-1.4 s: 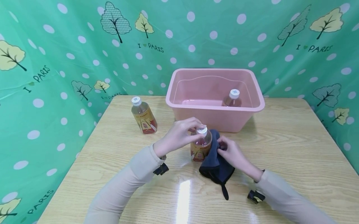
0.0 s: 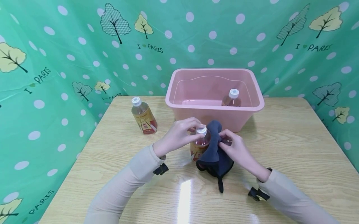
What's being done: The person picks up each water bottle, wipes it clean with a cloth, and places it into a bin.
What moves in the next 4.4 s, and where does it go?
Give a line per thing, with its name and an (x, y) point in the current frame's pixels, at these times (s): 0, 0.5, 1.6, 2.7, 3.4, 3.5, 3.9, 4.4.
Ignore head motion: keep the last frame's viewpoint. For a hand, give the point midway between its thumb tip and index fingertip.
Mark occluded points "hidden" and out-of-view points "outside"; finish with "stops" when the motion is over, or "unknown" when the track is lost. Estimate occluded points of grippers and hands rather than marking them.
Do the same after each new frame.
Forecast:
dark gray cloth: (215, 156) (215, 158) (217, 163) (226, 164) (223, 163) (222, 162) (219, 155) (217, 157)
right hand: (217, 141) (216, 145) (216, 149) (229, 152) (226, 151) (226, 150) (223, 143) (218, 143)

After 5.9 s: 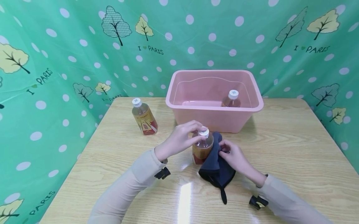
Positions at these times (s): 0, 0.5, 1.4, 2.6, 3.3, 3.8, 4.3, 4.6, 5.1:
dark gray cloth: (217, 165) (216, 159) (217, 164) (216, 159) (217, 159) (218, 163) (218, 165) (221, 164) (227, 164)
right hand: (217, 151) (218, 145) (216, 150) (217, 145) (217, 146) (216, 150) (216, 151) (222, 151) (230, 151)

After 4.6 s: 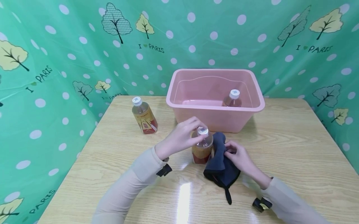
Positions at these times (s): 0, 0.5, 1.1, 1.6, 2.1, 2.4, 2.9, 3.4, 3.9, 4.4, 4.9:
dark gray cloth: (222, 164) (227, 164) (227, 164) (225, 160) (220, 154) (218, 156) (217, 163) (217, 167) (216, 165) (217, 159) (216, 157)
right hand: (223, 151) (230, 152) (230, 152) (228, 149) (223, 142) (219, 143) (217, 150) (216, 154) (217, 152) (219, 145) (219, 145)

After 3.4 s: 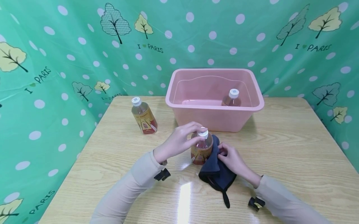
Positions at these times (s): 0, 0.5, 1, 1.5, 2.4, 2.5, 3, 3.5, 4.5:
dark gray cloth: (217, 167) (216, 165) (216, 158) (216, 157) (217, 164) (217, 165) (217, 164) (216, 157) (217, 160)
right hand: (216, 154) (217, 152) (218, 144) (218, 144) (215, 152) (215, 152) (216, 150) (217, 143) (216, 148)

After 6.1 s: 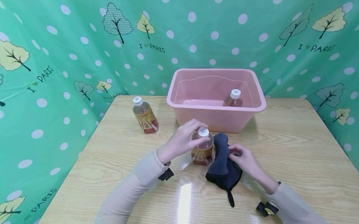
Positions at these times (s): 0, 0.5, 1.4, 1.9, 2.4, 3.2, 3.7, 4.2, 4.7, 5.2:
dark gray cloth: (224, 166) (226, 165) (225, 165) (222, 157) (221, 154) (219, 161) (219, 165) (218, 162) (220, 156) (220, 159)
right hand: (226, 154) (229, 153) (227, 153) (226, 146) (222, 142) (219, 149) (219, 152) (219, 149) (221, 142) (218, 146)

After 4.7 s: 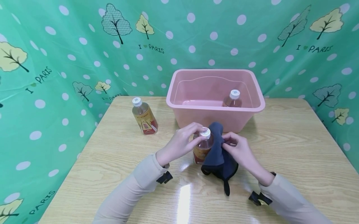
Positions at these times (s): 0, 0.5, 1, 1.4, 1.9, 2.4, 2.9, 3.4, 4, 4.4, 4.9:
amber drink bottle with white cap: (203, 147) (203, 148) (203, 149) (203, 149) (202, 150) (203, 150) (203, 150) (203, 150) (203, 147) (201, 134) (203, 104)
dark gray cloth: (220, 156) (219, 160) (219, 164) (220, 161) (220, 157) (220, 161) (220, 164) (220, 164) (222, 164) (224, 164) (224, 165)
left hand: (205, 136) (205, 137) (204, 137) (204, 139) (204, 140) (204, 140) (204, 139) (204, 140) (205, 134) (202, 117) (204, 76)
right hand: (221, 142) (218, 146) (216, 150) (218, 147) (219, 143) (217, 148) (216, 150) (217, 149) (221, 150) (225, 151) (226, 153)

